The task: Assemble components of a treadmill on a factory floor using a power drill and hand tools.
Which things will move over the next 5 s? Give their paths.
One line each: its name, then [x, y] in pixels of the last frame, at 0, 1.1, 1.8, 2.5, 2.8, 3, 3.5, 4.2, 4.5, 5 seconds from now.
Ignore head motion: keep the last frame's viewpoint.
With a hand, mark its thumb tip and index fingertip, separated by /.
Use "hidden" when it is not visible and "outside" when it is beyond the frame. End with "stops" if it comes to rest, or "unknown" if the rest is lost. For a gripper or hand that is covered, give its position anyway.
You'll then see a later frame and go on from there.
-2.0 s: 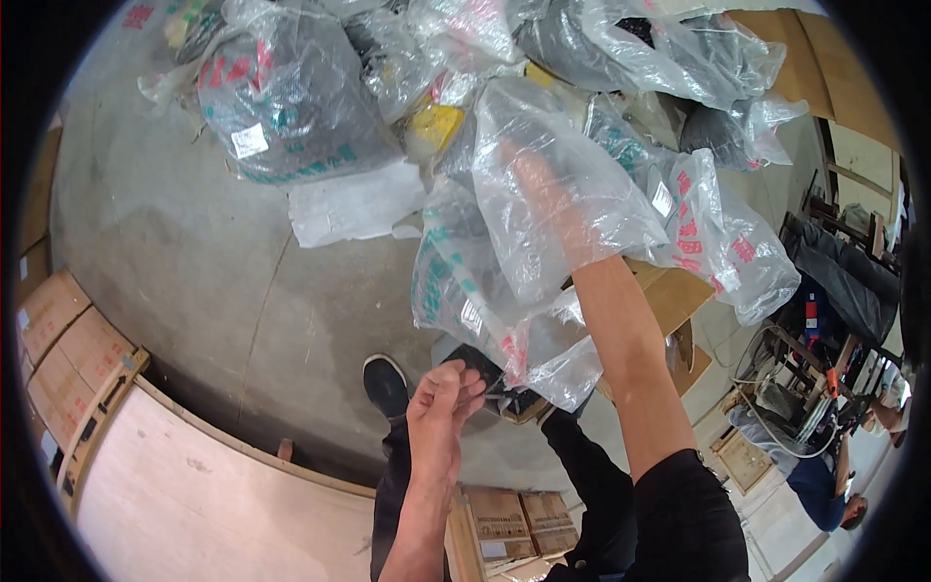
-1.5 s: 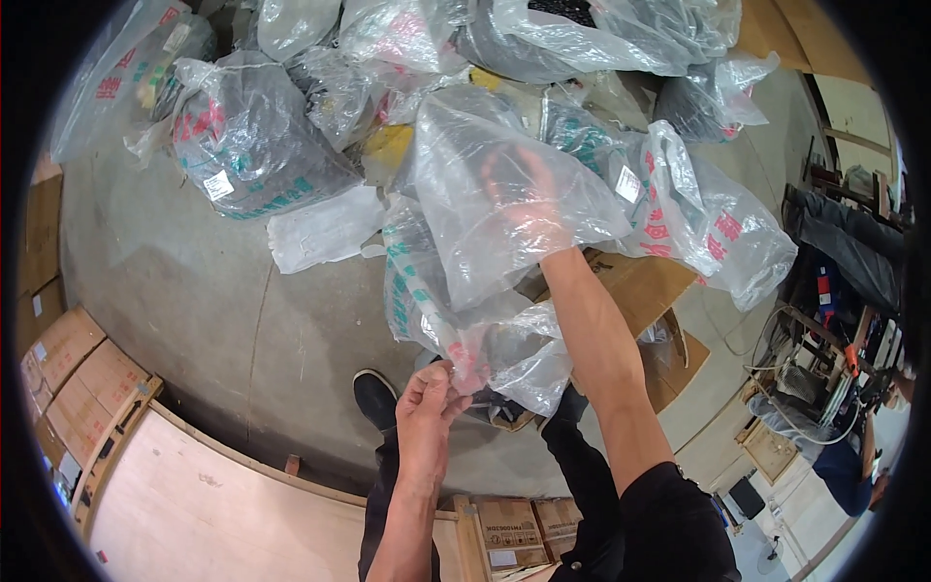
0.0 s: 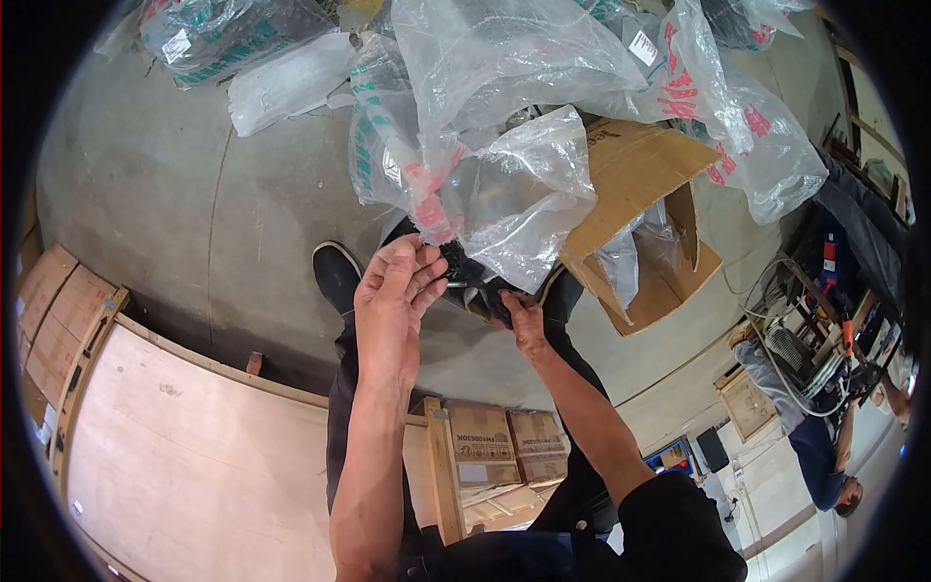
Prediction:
divided metal parts tray: [463, 274] [463, 274] [463, 274] [463, 274] [463, 274] [463, 274] [463, 274] [463, 274] [463, 274] [434, 268]
handful of small black fasteners: hidden hidden hidden [504, 51] [525, 160] [536, 279] [505, 310] hidden hidden hidden
left hand: [401, 245]/[417, 241] [353, 233]/[378, 230] unknown
right hand: [502, 294]/[497, 296] [498, 58]/[507, 42] [454, 27]/[457, 20] [521, 19]/[498, 21] [551, 113]/[526, 124] [553, 234]/[531, 255] [509, 290]/[499, 294] [475, 307]/[482, 286] [476, 301]/[484, 286] [461, 300]/[468, 286]

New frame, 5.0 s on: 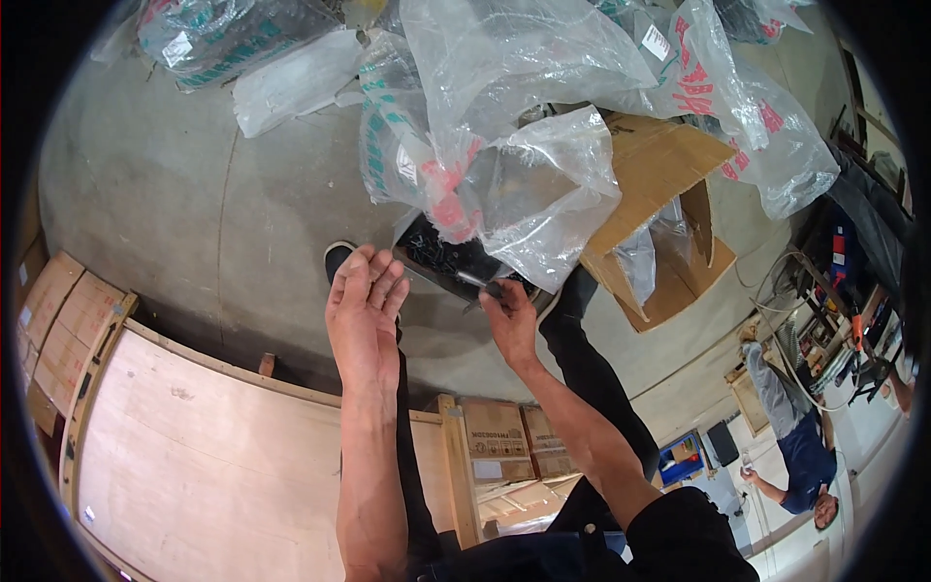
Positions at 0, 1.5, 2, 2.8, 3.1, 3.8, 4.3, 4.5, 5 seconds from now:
divided metal parts tray: [457, 263] [463, 328] [628, 560] [702, 571] [709, 543] [720, 509] [717, 497] [716, 494] [719, 484]
left hand: [359, 258]/[374, 248] [356, 332]/[352, 289] outside/[517, 577] [731, 578]/[738, 554] [736, 540]/[739, 515] [745, 503]/[743, 487] [737, 489]/[735, 478] [734, 485]/[733, 472] [734, 477]/[733, 466]
right hand: [483, 296]/[490, 282] [522, 341]/[519, 315] [655, 522]/[670, 489] [668, 579]/[685, 554] [685, 547]/[685, 532] [698, 517]/[698, 507] [702, 504]/[701, 495] [699, 504]/[698, 496] [704, 492]/[704, 485]

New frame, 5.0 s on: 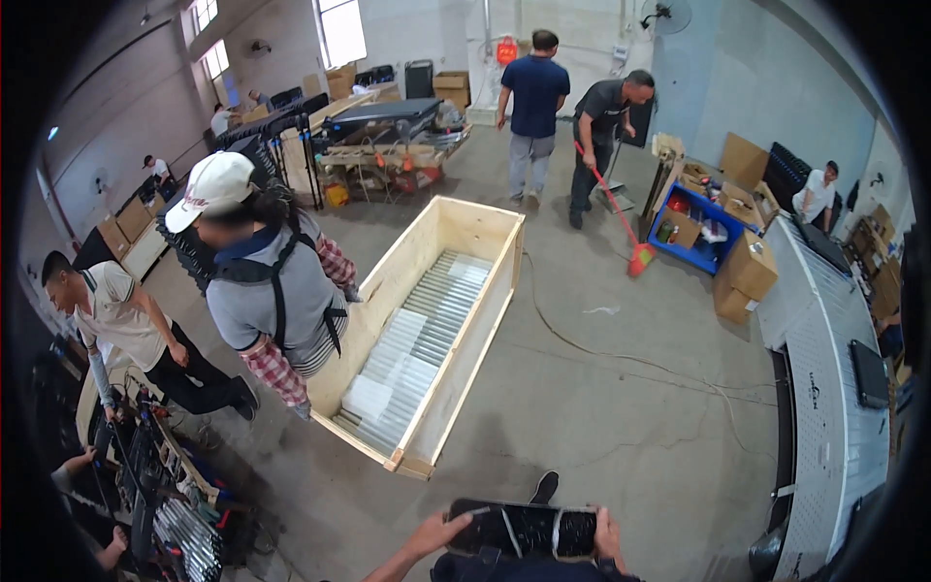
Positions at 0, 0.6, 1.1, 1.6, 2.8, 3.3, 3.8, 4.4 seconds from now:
divided metal parts tray: [524, 531] [584, 342] [580, 242] [556, 177] [513, 117] [496, 105] [468, 103] [445, 106]
left hand: [464, 518]/[451, 522] [542, 332]/[536, 350] [549, 236]/[540, 255] [534, 175]/[533, 189] [499, 114]/[498, 125] [482, 102]/[480, 113] [461, 100]/[463, 109] [447, 106]/[451, 114]
right hand: [606, 503]/[590, 503] [632, 317]/[621, 328] [618, 223]/[611, 235] [569, 164]/[566, 174] [523, 110]/[522, 116] [509, 99]/[509, 105] [468, 98]/[469, 103] [435, 104]/[433, 108]

